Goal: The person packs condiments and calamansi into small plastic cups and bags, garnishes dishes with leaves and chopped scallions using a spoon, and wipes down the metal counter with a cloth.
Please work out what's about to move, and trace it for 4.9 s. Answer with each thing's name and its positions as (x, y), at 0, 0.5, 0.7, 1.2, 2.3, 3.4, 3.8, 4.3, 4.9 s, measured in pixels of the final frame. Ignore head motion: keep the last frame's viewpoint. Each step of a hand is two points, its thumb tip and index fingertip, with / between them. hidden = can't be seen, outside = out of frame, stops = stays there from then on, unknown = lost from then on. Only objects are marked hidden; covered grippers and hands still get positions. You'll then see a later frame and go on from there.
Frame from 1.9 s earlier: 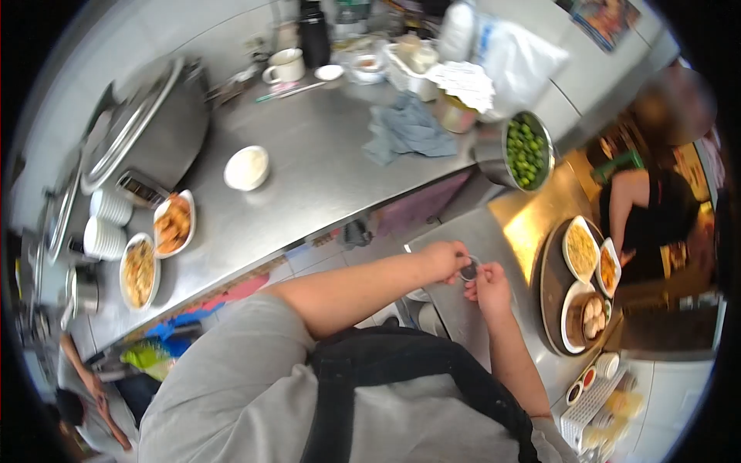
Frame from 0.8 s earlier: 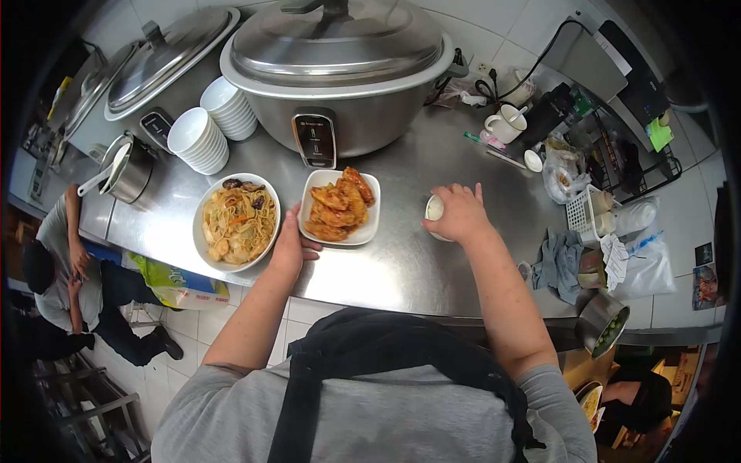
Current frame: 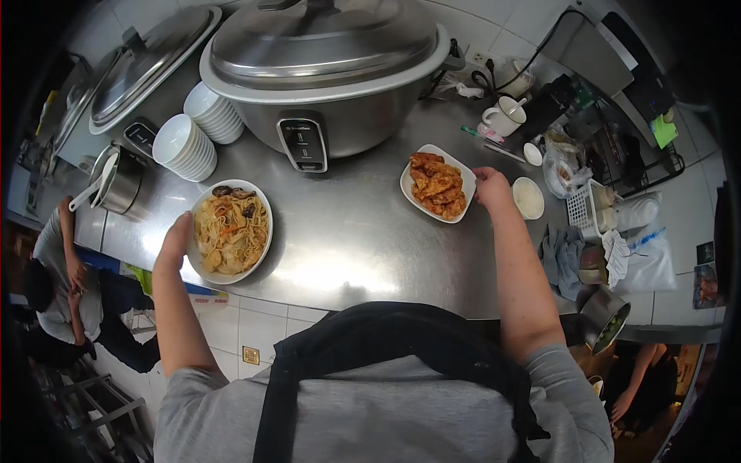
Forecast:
square white dish of fried chicken: (438, 184) (468, 194) (486, 200) stops
white bowl of noodles: (229, 231) (347, 233) (394, 225) (426, 208) stops
paper receipts on a spike: (615, 253) (615, 253) (615, 253) (619, 263) (541, 261) (592, 263) stops
round yellow lid: (603, 264) (603, 264) (603, 264) (603, 264) (603, 264) (588, 271) (509, 248) (495, 234) (489, 225)
yellow condiment sachet: hidden hidden hidden hidden hidden hidden hidden (605, 263) (628, 260)
left hand: (186, 209)/(194, 210) (291, 227)/(297, 206) (342, 221)/(343, 198) (359, 176)/(362, 164) (514, 217)/(507, 223) (562, 263)/(563, 228) (523, 218)/(521, 218) (506, 197)/(506, 202) (497, 189)/(499, 196)
right hand: (478, 179)/(474, 172) (495, 215)/(498, 201) (510, 221)/(513, 207) (614, 229)/(617, 227) (572, 260)/(572, 245) (623, 286)/(600, 245) (617, 259)/(617, 258) (613, 265)/(618, 266) (643, 266)/(642, 263)

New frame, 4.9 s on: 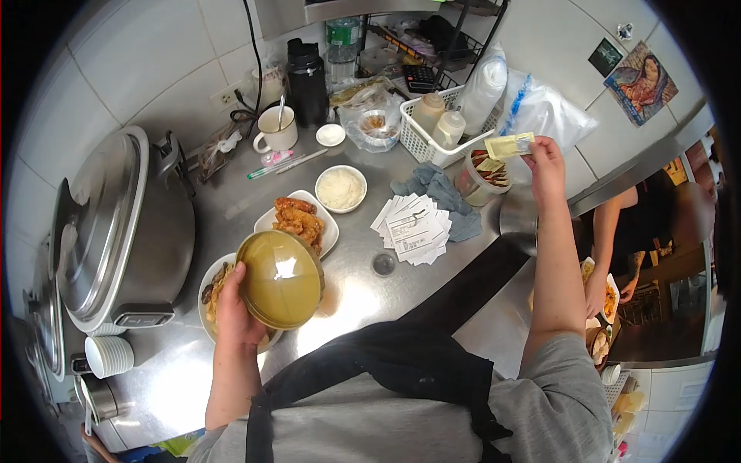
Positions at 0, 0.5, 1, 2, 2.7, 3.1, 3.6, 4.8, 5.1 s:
paper receipts on a spike: (412, 228) (412, 226) (525, 247) (554, 193) (493, 163) (495, 171) stops
round yellow lid: (279, 279) (314, 260) (497, 155) (495, 168) hidden hidden hidden hidden hidden
yellow condiment sachet: (509, 146) hidden hidden (562, 255) hidden hidden (354, 296) stops
left hand: (239, 261)/(261, 251) (266, 259)/(292, 248) (486, 179)/(496, 154) (503, 194)/(514, 162) (310, 313)/(316, 290) (174, 335)/(184, 343) (193, 335)/(207, 339) (175, 336)/(185, 332) (151, 340)/(161, 337)
right hand: (529, 140)/(527, 137) (413, 219)/(412, 223) (544, 249)/(534, 268) (595, 201)/(583, 214) (506, 159)/(502, 159) (318, 291)/(317, 288) (376, 191)/(376, 187) (537, 38)/(534, 37) (536, 12)/(537, 12)

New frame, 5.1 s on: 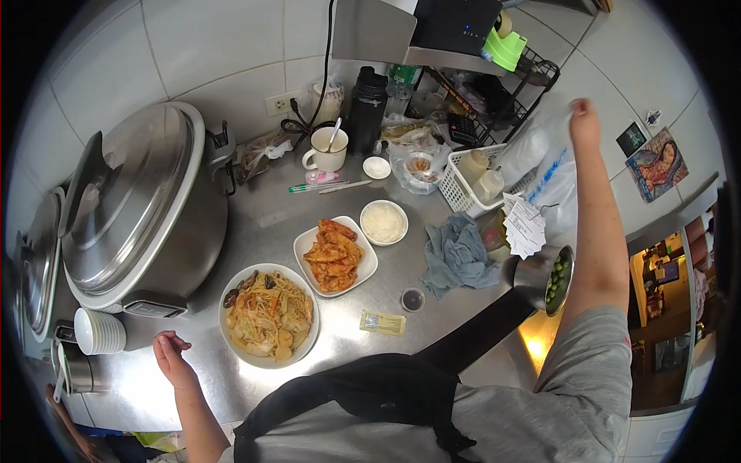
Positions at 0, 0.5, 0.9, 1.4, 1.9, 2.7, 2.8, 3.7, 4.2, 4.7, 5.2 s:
small plastic cup of dark sauce: (412, 300) (412, 300) (412, 300) (412, 300) (412, 300) (402, 305) (363, 346) (354, 348) (356, 344) (356, 340) (356, 333)
yellow condiment sachet: (382, 323) (382, 323) (382, 323) (382, 323) (382, 323) (382, 323) (382, 323) (397, 346) (360, 342) (355, 334) hidden
small clear plastic bag: (546, 137) (516, 215) (404, 321) (371, 368) (368, 353) (355, 347) (351, 349) (362, 354) (360, 350) (358, 347) (359, 337)
left hand: (160, 333)/(173, 332) (323, 363)/(319, 333) (378, 351)/(387, 324) (356, 356)/(358, 338) (349, 357)/(349, 324) (332, 355)/(331, 333) (333, 358)/(334, 336) (343, 360)/(342, 330) (339, 349)/(349, 319) (342, 346)/(353, 311) (341, 339)/(356, 308)
right hand: (585, 96)/(586, 95) (597, 189)/(590, 177) (467, 299)/(471, 278) (405, 375)/(396, 370) (380, 368)/(380, 346) (394, 322)/(410, 304) (363, 371)/(377, 352) (413, 362)/(403, 351) (381, 351)/(374, 343) (374, 336)/(372, 332) (367, 327)/(365, 322)

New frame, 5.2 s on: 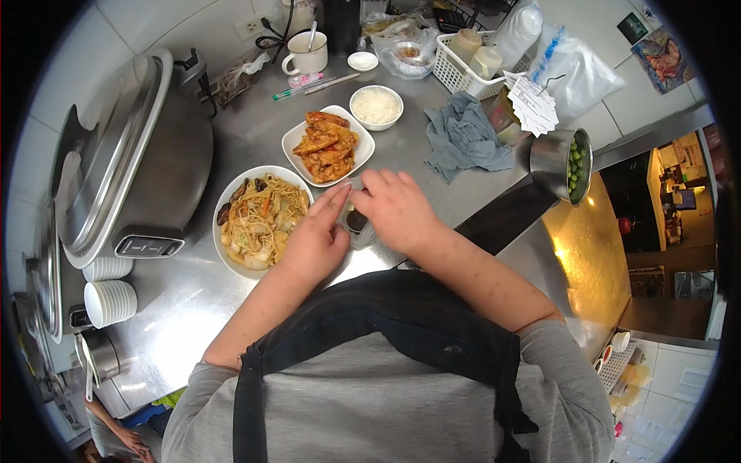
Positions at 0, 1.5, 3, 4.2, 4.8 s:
small plastic cup of dark sauce: (357, 220) hidden (355, 199) hidden hidden
yellow condiment sachet: hidden (371, 214) hidden (356, 243) hidden
small clear plastic bag: (359, 220) (381, 210) (362, 189) (365, 237) (391, 256)
handful of green calamansi: hidden (575, 176) (382, 213) (373, 236) hidden
left hand: (339, 226)/(350, 185) (348, 222)/(367, 191) (344, 199)/(345, 189) (324, 247)/(336, 224) (414, 320)/(429, 285)
right hand: (366, 206)/(363, 201) (569, 172)/(570, 169) (379, 199)/(371, 194) (403, 252)/(404, 211) (407, 262)/(390, 244)

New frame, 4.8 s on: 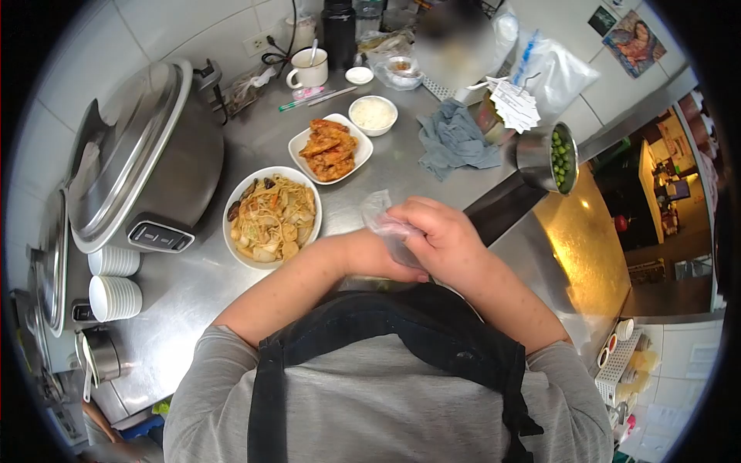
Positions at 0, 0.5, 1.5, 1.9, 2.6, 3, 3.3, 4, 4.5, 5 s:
small clear plastic bag: (390, 228) (436, 199) (414, 181) (404, 198) (369, 213) (282, 73) (273, 115) stops
handful of green calamansi: hidden hidden hidden hidden (366, 237) (285, 92) hidden hidden hidden hidden
left hand: (415, 289)/(427, 261) (408, 225)/(420, 219) (433, 165)/(428, 149) (418, 188)/(417, 180) (377, 175)/(374, 166) (269, 78)/(265, 64) (267, 125)/(276, 111) outside outside/(237, 454) outside
right hand: (405, 229)/(389, 213) (424, 300)/(411, 280) (445, 158)/(434, 173) (424, 180)/(424, 161) (409, 161)/(408, 154) (429, 183)/(427, 162) (440, 204)/(436, 189) (398, 232)/(380, 225) (482, 263)/(483, 240) (487, 273)/(497, 253)

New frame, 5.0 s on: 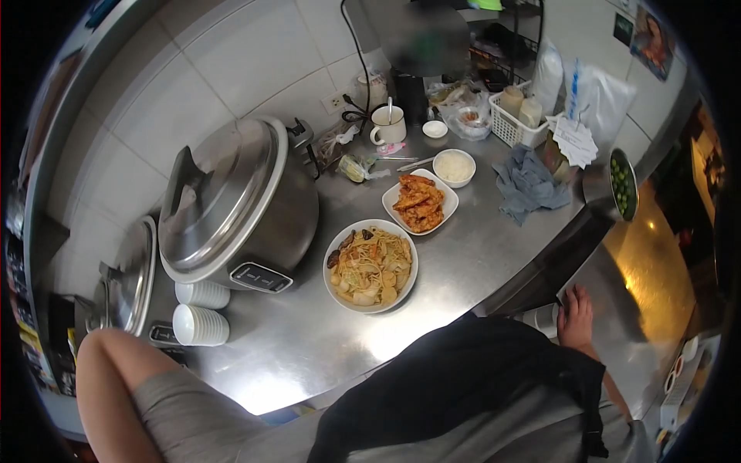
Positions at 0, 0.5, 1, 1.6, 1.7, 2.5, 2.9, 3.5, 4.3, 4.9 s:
clear plastic tub of green leaves: hidden hidden hidden hidden hidden (514, 354) (461, 369) (412, 327) (371, 292) (379, 279)
round clear plastic lid: hidden hidden hidden hidden hidden (515, 350) (467, 361) (422, 349) (410, 246) (410, 246)
left hand: outside (340, 317)/(364, 316) (515, 269)/(521, 260) (470, 307)/(488, 310) (470, 308)/(485, 312) (490, 309)/(495, 287) (421, 322)/(466, 327) (364, 296)/(413, 286) (318, 265)/(361, 246) (325, 260)/(372, 243)
right hand: (564, 309)/(572, 288) (565, 332)/(566, 321) (537, 409)/(534, 407) (511, 335)/(507, 334) (514, 329)/(509, 328) (544, 353)/(540, 351) (505, 345)/(501, 342) (427, 317)/(438, 297) (448, 257)/(448, 237) (385, 286)/(374, 277)

